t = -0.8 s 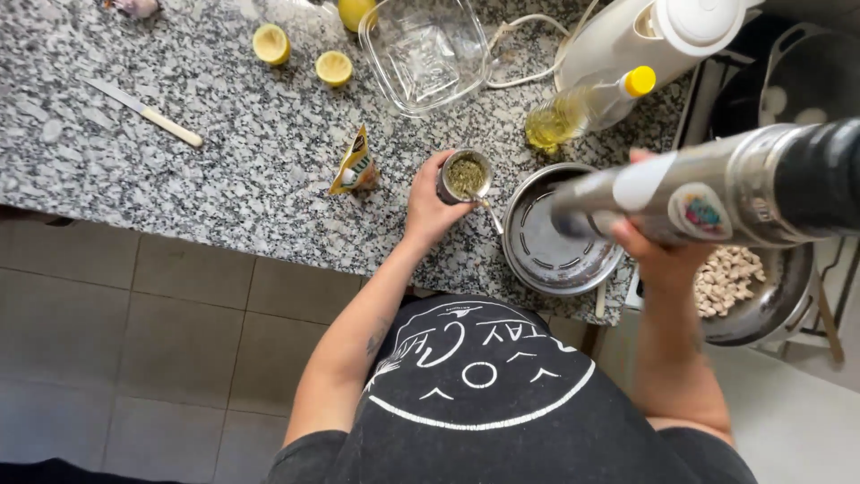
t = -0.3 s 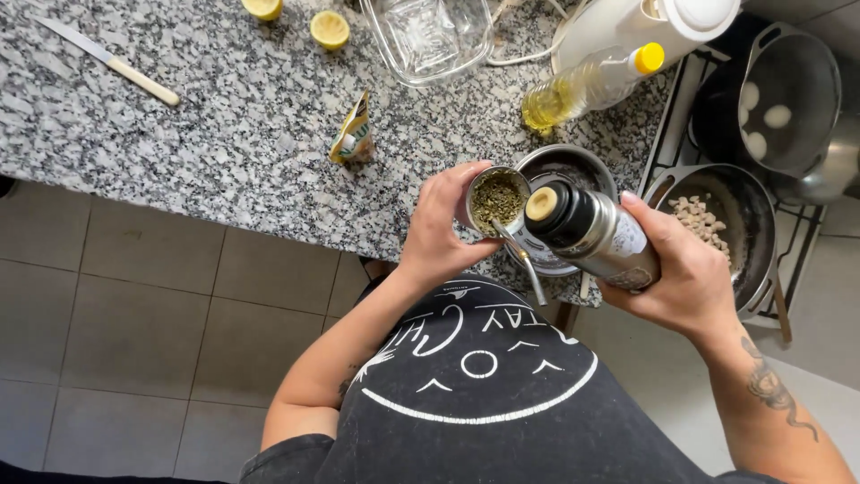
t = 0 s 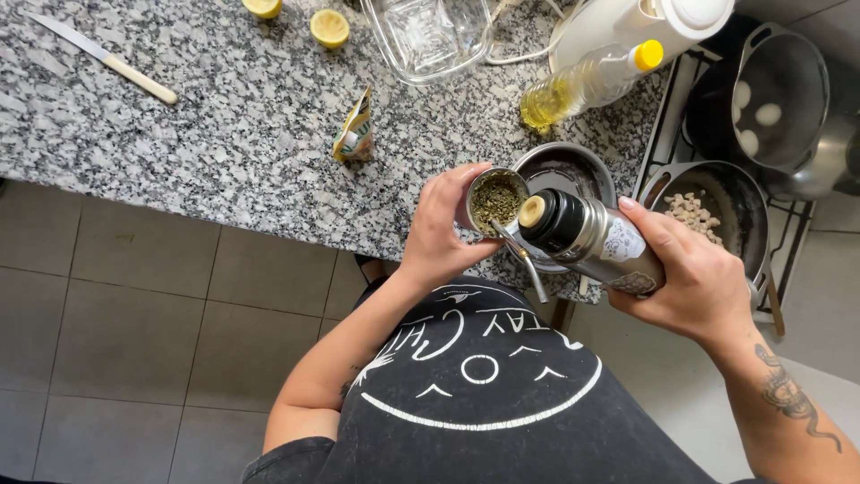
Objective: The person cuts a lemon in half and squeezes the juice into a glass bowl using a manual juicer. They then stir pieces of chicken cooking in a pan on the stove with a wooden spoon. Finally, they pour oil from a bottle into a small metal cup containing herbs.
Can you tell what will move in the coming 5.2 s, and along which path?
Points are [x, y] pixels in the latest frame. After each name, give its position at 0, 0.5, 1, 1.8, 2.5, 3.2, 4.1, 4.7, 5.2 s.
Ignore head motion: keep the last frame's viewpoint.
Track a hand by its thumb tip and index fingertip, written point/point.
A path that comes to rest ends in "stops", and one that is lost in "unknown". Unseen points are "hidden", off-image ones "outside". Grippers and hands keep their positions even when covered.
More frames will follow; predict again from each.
steel thermos with stickers: [595, 242] [591, 241] [592, 238] [651, 201] [549, 104] [539, 80] [544, 80] [545, 80] [534, 81]
metal mate cup with herbs and straw: [496, 202] [484, 205] [489, 209] [507, 201] [528, 323] [535, 327] [506, 348] [467, 193] [449, 148]
left hand: [504, 238]/[484, 166] [490, 241]/[471, 172] [497, 248]/[478, 176] [532, 266]/[500, 165] [598, 432]/[508, 310] [608, 438]/[515, 306] [575, 461]/[459, 359] [494, 234]/[459, 164] [460, 173]/[443, 112]
right hand: [615, 287]/[627, 203] [615, 293]/[620, 203] [616, 291]/[624, 199] [591, 249]/[632, 221] [508, 125]/[575, 75] [499, 98]/[579, 62] [502, 102]/[584, 67] [504, 131]/[582, 83] [551, 200]/[569, 171]

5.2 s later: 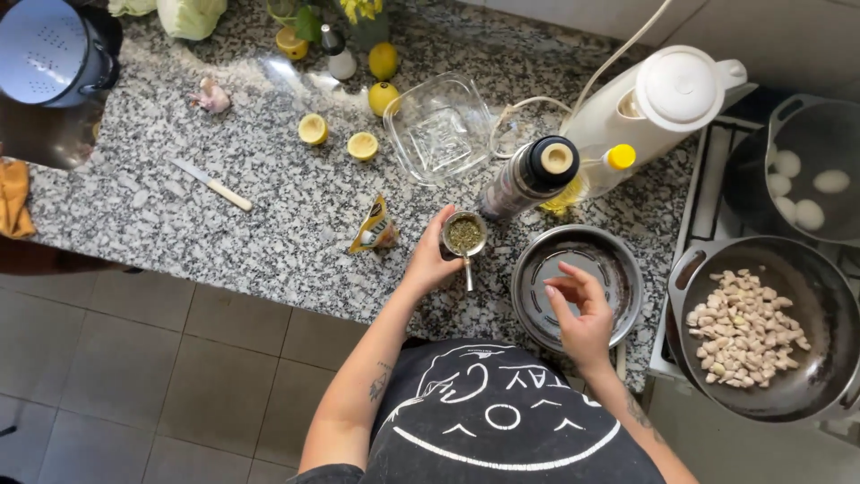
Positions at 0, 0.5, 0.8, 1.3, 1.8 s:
lemon half: [313, 129] [313, 129] [323, 138] [339, 152] outside
left hand: [466, 261]/[450, 209] [298, 248]/[290, 241] [331, 145]/[333, 109] [354, 168]/[339, 150] outside
right hand: [544, 290]/[561, 262] [495, 331]/[498, 310] [505, 372]/[508, 348] [524, 429]/[525, 409] outside

